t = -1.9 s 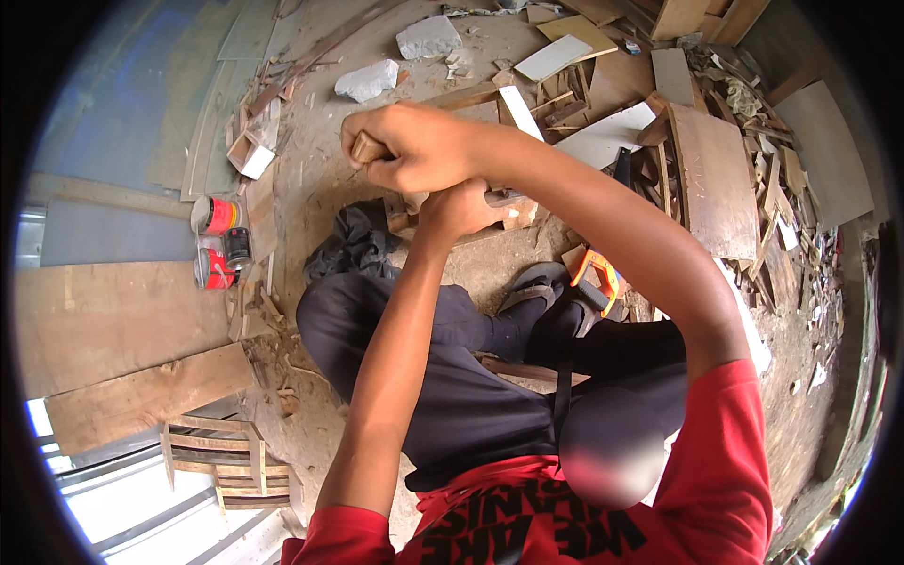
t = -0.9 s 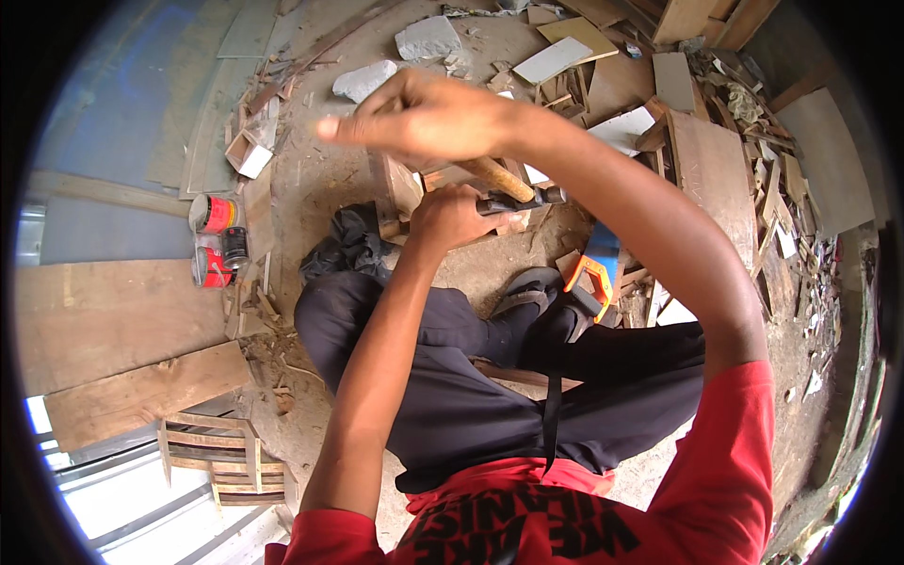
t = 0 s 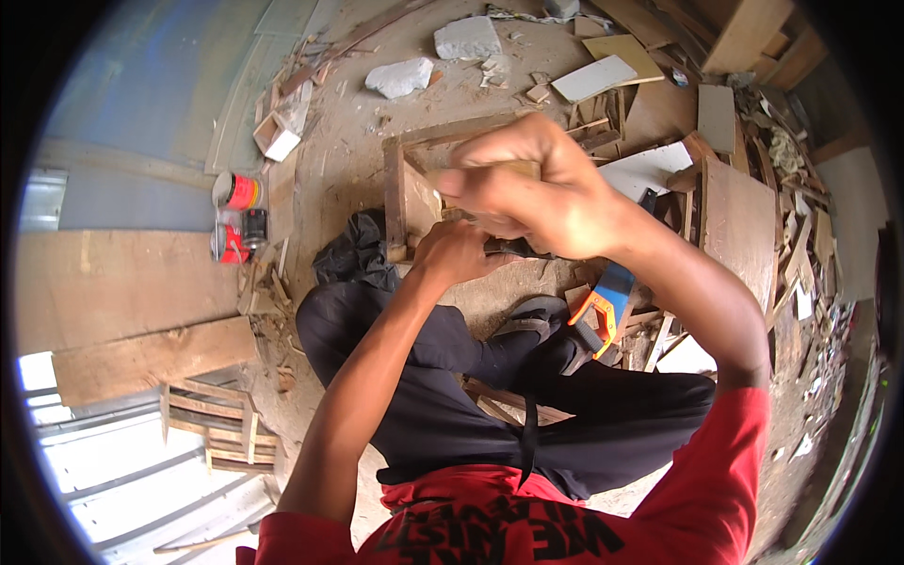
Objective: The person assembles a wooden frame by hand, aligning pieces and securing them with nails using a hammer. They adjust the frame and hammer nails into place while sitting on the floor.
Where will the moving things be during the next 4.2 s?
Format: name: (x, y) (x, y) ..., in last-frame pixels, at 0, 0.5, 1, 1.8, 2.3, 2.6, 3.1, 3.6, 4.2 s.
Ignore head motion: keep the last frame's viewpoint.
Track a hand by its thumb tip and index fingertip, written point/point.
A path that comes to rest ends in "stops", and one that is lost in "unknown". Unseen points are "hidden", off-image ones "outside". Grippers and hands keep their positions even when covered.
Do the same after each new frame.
claw hammer with wooden handle: (517, 212) (579, 284) (583, 410) (581, 411) (613, 385) (614, 384) (594, 388) (592, 387) (587, 378)
small metal nail: hidden hidden hidden (543, 362) (544, 352) (559, 353) (534, 284) (512, 225) (513, 229)
left hand: (519, 254)/(506, 224) (518, 260)/(493, 236) (548, 358)/(550, 336) (533, 365)/(537, 357) (543, 355)/(546, 351) (551, 355)/(554, 350) (531, 287)/(531, 282) (507, 227)/(506, 218) (510, 232)/(507, 222)
right hand: (443, 194)/(473, 230) (712, 199)/(707, 251) (676, 353)/(678, 388) (616, 387)/(608, 403) (700, 341)/(667, 362) (704, 338)/(672, 359) (614, 340)/(614, 362) (602, 337)/(603, 358) (579, 333)/(578, 344)

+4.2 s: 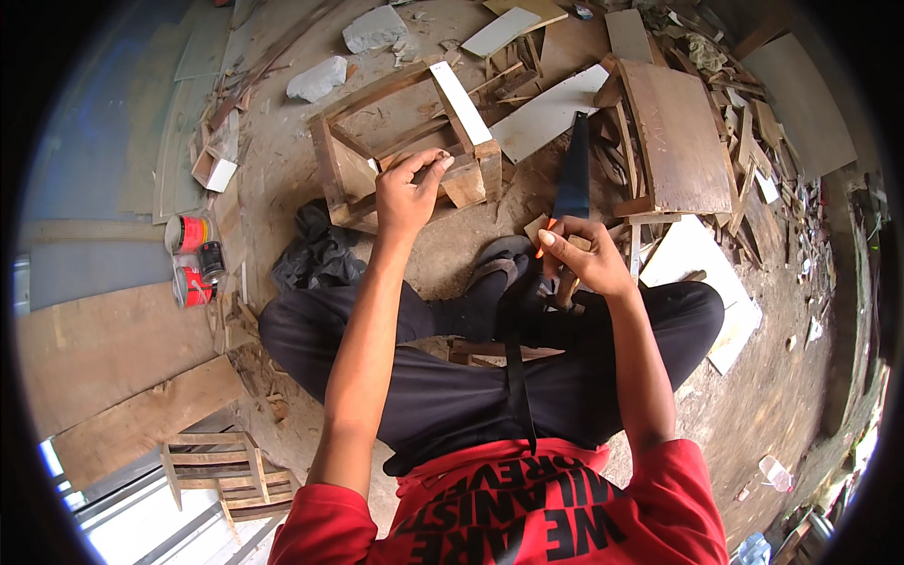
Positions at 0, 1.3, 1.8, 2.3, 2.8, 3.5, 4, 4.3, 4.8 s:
claw hammer with wooden handle: (568, 282) (519, 231) (527, 238) (511, 170) (556, 188) (542, 200) (537, 191) (537, 188) (528, 179)
small metal nail: (448, 158) (440, 159) (451, 159) (456, 160) (469, 154) stops
left hand: (445, 161)/(441, 153) (438, 162)/(430, 153) (447, 166)/(442, 157) (452, 168)/(449, 156) (462, 157)/(460, 145) stops
right hand: (543, 235)/(547, 252) (526, 244)/(527, 245) (539, 266)/(552, 271) (557, 239)/(573, 245) (571, 254)/(567, 274) (557, 264)/(558, 277) (551, 257)/(554, 265) (550, 254)/(554, 266) (548, 248)/(555, 263)

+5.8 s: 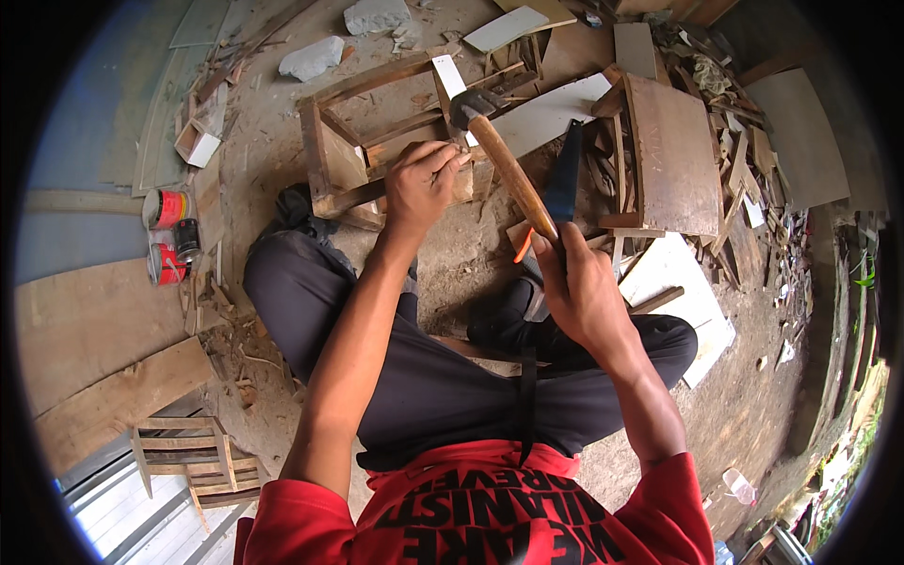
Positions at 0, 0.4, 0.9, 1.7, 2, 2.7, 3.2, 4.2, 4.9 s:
claw hammer with wooden handle: (508, 168) (515, 163) (529, 169) (527, 175) (525, 182) (511, 175) (524, 157) (526, 164) (530, 161)
right hand: (540, 247)/(561, 252) (543, 246)/(562, 251) (527, 240)/(537, 245) (536, 251)/(541, 257) (532, 261)/(542, 271) (542, 251)/(558, 243) (545, 248)/(561, 233) (544, 250)/(563, 243) (545, 256)/(562, 248)

